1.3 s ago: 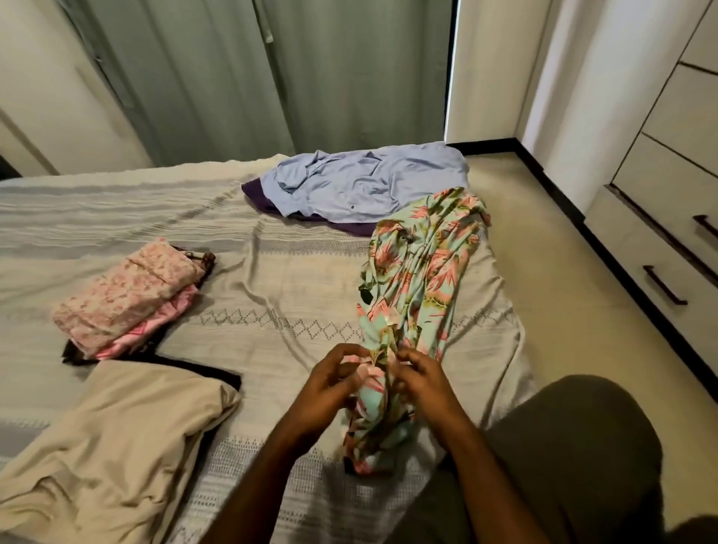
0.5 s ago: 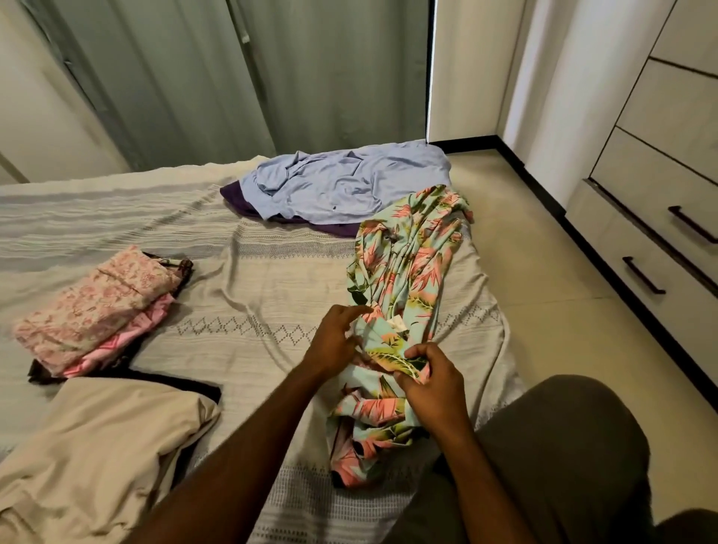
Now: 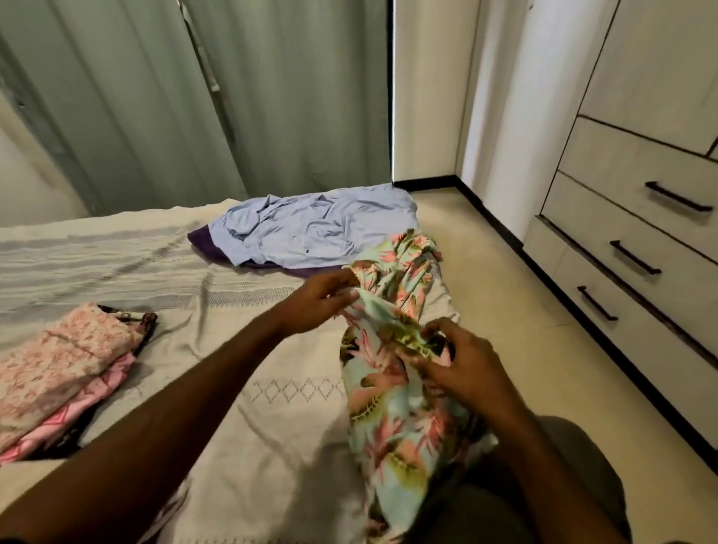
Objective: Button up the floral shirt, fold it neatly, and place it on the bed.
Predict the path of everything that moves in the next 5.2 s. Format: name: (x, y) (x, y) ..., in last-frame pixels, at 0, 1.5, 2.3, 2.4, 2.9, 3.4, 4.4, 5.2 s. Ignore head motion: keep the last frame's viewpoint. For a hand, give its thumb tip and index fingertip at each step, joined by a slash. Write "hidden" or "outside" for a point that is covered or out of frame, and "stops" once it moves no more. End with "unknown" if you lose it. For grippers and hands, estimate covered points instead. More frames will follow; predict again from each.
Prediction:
floral shirt: (399, 365) (334, 260) (362, 355) (364, 370) (367, 388) (375, 400) (384, 408) (381, 400)
left hand: (356, 292)/(354, 298) (118, 136)/(155, 163) (248, 396)/(260, 386) (258, 407)/(261, 409) (308, 426)/(314, 431) (327, 465)/(338, 453) (357, 469)/(350, 486) (356, 470)/(358, 491)
right hand: (410, 358)/(420, 337) (483, 150)/(471, 170) (296, 470)/(300, 468) (305, 515)/(296, 493) (291, 524)/(323, 540) (349, 493)/(355, 478) (367, 488)/(357, 481) (374, 475)/(364, 471)

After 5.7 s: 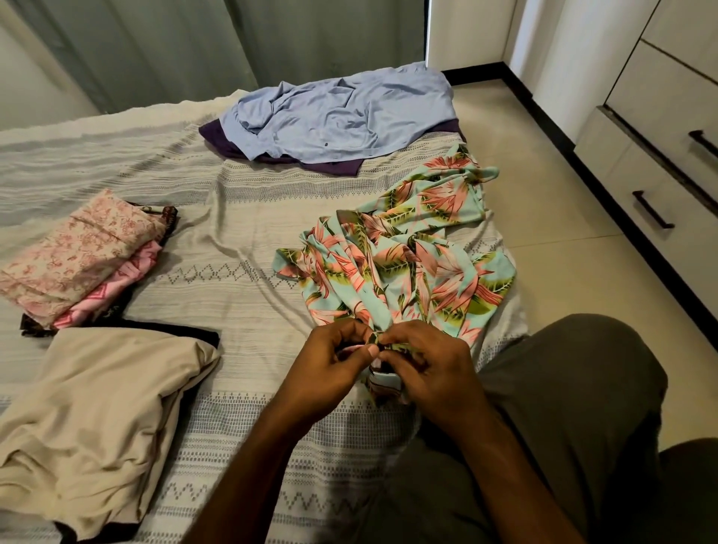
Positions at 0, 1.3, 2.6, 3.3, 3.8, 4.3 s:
floral shirt: (401, 269) (403, 255) (408, 261) (399, 263) stops
left hand: (375, 344)/(374, 353) (390, 309)/(401, 309) (354, 315)/(359, 318) (337, 281)/(335, 274) (373, 297)/(376, 302) (388, 306)/(391, 311)
right hand: (385, 347)/(379, 330) (393, 310)/(391, 300) (389, 325)/(396, 314) (394, 321)/(398, 318) (386, 325)/(381, 314) (398, 308)/(388, 304)

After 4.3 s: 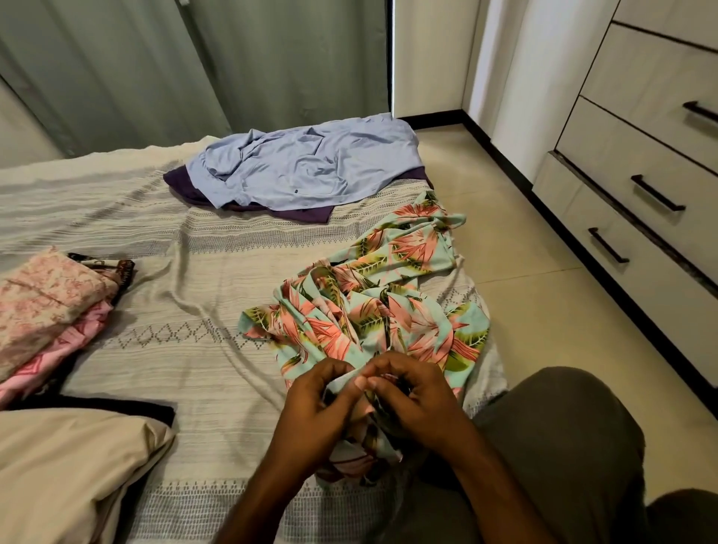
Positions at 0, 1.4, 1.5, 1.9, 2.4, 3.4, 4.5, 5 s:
left hand: (361, 376)/(364, 382) (359, 365)/(359, 364) (368, 372)/(363, 362) (348, 355)/(351, 358) (348, 373)/(352, 359) (370, 373)/(374, 367) (343, 355)/(349, 356) (356, 364)/(365, 362)
right hand: (371, 377)/(361, 374) (390, 374)/(378, 373) (385, 375)/(378, 372) (380, 362)/(375, 357) (368, 376)/(375, 355) (385, 361)/(390, 358) (391, 380)/(386, 379) (382, 365)/(374, 361)

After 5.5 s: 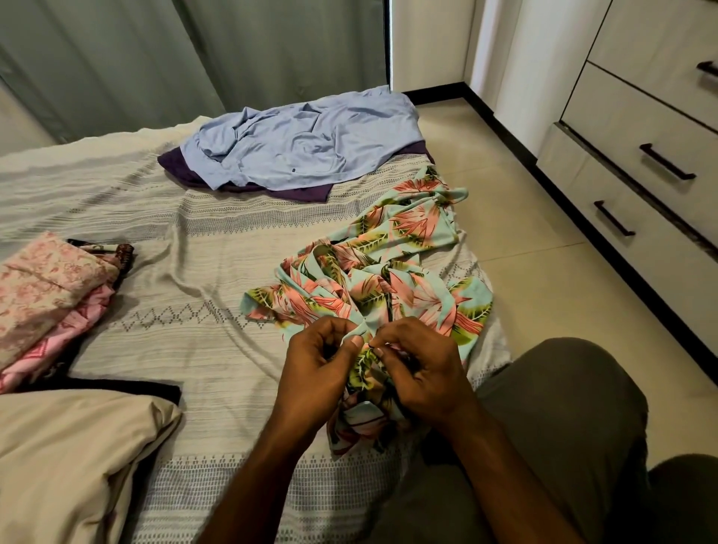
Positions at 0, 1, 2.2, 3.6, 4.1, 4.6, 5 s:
left hand: (355, 336)/(362, 337) (362, 347)/(374, 332) (370, 334)/(381, 334) (329, 304)/(338, 302) (338, 312)/(343, 314) (348, 315)/(359, 309) (364, 322)/(379, 327)
right hand: (382, 345)/(377, 341) (378, 342)/(370, 328) (382, 336)/(378, 328) (377, 346)/(374, 337) (381, 356)/(380, 352) (377, 341)/(374, 337) (382, 338)/(379, 329)

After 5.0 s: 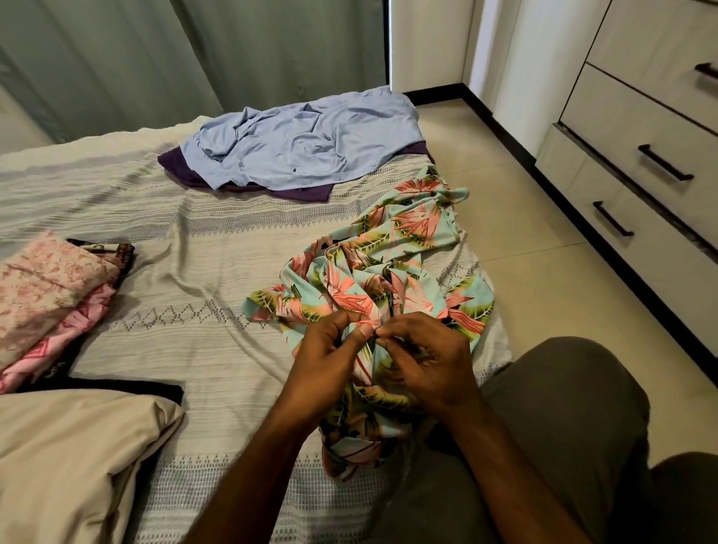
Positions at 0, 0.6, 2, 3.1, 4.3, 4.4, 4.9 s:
left hand: (367, 321)/(382, 326) (374, 335)/(380, 329) (343, 323)/(360, 326) (321, 353)/(309, 353) (322, 345)/(324, 344) (337, 359)/(333, 353) (345, 336)/(336, 337)
right hand: (384, 337)/(382, 328) (383, 339)/(381, 317) (383, 349)/(384, 334) (429, 307)/(409, 284) (361, 357)/(359, 343) (362, 359)/(357, 343) (365, 342)/(362, 331)

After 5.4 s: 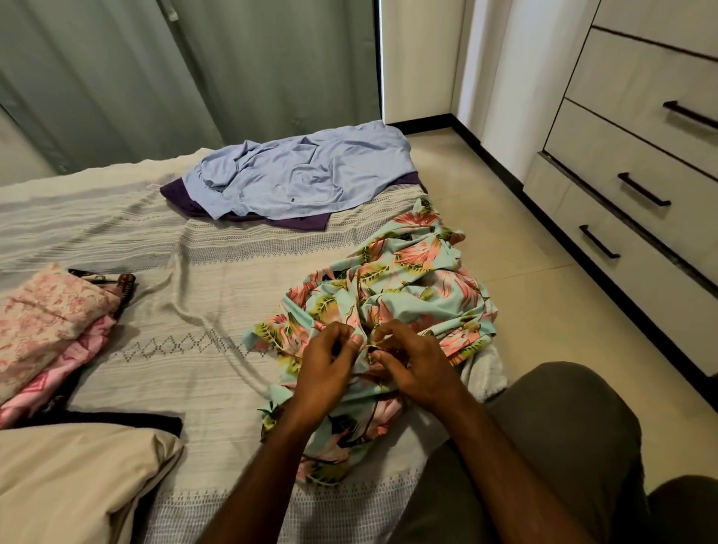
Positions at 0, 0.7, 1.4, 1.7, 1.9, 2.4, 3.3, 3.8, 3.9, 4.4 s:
floral shirt: (370, 328) (373, 326) (374, 328) (371, 327) (372, 326) (372, 328) (371, 337) (368, 341) stops
left hand: (357, 335)/(350, 352) (356, 332)/(359, 337) (369, 344)/(376, 347) (366, 346)/(374, 334) (364, 349)/(376, 338) (374, 354)/(378, 343) (345, 336)/(340, 361) (327, 391)/(328, 386) (345, 379)/(323, 395) (310, 348)/(309, 352)
right hand: (375, 351)/(372, 336) (378, 347)/(373, 344) (381, 345)/(371, 340) (380, 345)/(369, 323) (381, 349)/(366, 324) (389, 341)/(388, 344) (387, 348)/(385, 334) (371, 385)/(373, 374) (375, 389)/(371, 374) (370, 361)/(366, 353)

